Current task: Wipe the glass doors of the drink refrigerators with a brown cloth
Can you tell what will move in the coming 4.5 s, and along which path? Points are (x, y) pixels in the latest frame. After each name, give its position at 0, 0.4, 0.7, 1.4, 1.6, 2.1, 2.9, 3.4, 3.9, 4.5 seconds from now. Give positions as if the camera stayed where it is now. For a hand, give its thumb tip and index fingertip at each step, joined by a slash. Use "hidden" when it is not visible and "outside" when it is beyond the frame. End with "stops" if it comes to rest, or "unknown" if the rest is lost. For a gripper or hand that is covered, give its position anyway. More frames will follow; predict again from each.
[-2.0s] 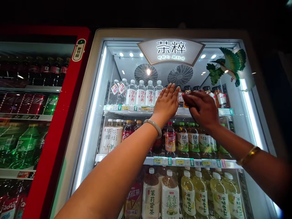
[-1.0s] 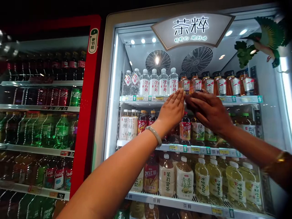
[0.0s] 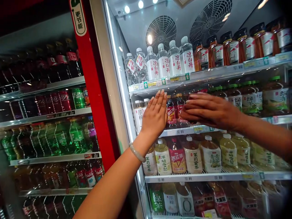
brown cloth: (189, 112) (159, 122) (166, 114) (181, 146) (188, 134) (194, 141) (222, 163) (215, 161) (233, 155) (248, 140)
left hand: (166, 110)/(168, 93) (151, 122)/(147, 107) (153, 128)/(147, 113) (158, 146)/(155, 133) (161, 149)/(158, 136) (164, 151)/(160, 137) (186, 160)/(182, 145) (189, 163)/(188, 149) (196, 162)/(198, 148) (226, 165)/(230, 149)
right hand: (194, 119)/(184, 112) (165, 130)/(157, 121) (170, 123)/(165, 111) (183, 152)/(178, 143) (186, 141)/(186, 131) (195, 149)/(195, 137) (219, 166)/(220, 154) (219, 166)/(216, 153) (232, 159)/(230, 148) (253, 148)/(252, 138)

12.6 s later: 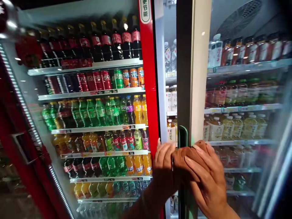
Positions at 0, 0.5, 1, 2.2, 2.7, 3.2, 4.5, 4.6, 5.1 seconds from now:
brown cloth: (185, 159) (208, 180) outside hidden hidden hidden hidden hidden hidden
glass refrigerator door with beige frame: (233, 128) outside outside hidden hidden hidden hidden hidden hidden
right hand: (190, 169)/(188, 160) (206, 187)/(203, 169) unknown

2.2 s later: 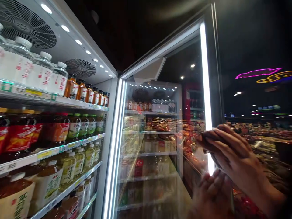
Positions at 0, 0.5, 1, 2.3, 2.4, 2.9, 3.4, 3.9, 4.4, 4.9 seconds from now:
brown cloth: (209, 141) (180, 115) (177, 99) (160, 87) (157, 92) (149, 100) (146, 97) (142, 97) (136, 97) (133, 100)
right hand: (212, 148)/(209, 137) (182, 117)/(179, 109) (176, 101)/(175, 94) (160, 87)/(160, 81) (157, 91)/(156, 86) (148, 98)/(146, 93) (145, 99)/(144, 92) (140, 100)/(139, 94) (136, 100)/(135, 95) (133, 103)/(132, 99)

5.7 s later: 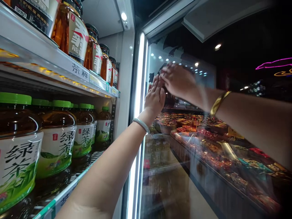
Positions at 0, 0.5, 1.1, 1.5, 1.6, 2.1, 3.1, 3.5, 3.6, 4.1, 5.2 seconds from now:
brown cloth: (169, 94) (165, 93) (174, 100) (184, 94) (184, 111) (199, 120) (258, 135) outside outside outside outside
left hand: (161, 90)/(161, 78) (154, 96)/(156, 84) (156, 110)/(157, 97) (163, 110)/(163, 97) (164, 112)/(165, 99) (179, 118)/(179, 103) (218, 132)/(216, 111) (251, 151)/(251, 124) (257, 156)/(255, 127) (281, 182)/(276, 151) outside
right hand: (163, 86)/(158, 80) (160, 96)/(154, 92) (161, 109)/(155, 104) (176, 105)/(168, 97) (180, 118)/(170, 110) (201, 125)/(189, 113) (261, 143)/(244, 123) (288, 160)/(289, 134) outside outside outside

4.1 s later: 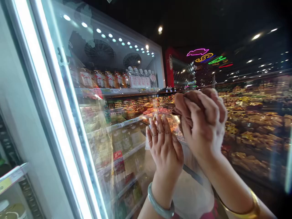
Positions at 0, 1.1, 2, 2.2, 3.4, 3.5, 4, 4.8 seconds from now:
brown cloth: (187, 103) (213, 129) (244, 147) (288, 169) (249, 174) (253, 179) (238, 175) (191, 193)
left hand: (170, 138)/(164, 119) (203, 143)/(199, 119) (224, 156)/(224, 132) (252, 178)/(252, 152) (234, 189)/(229, 162) (229, 189)/(227, 164) (204, 187)/(203, 166) (169, 188)/(168, 170)
right hand: (182, 120)/(185, 105) (212, 137)/(217, 122) (238, 155)/(250, 146) (259, 164)/(271, 155) (244, 187)/(253, 183) (248, 188)/(264, 186) (232, 182)/(249, 177) (193, 199)/(186, 191)

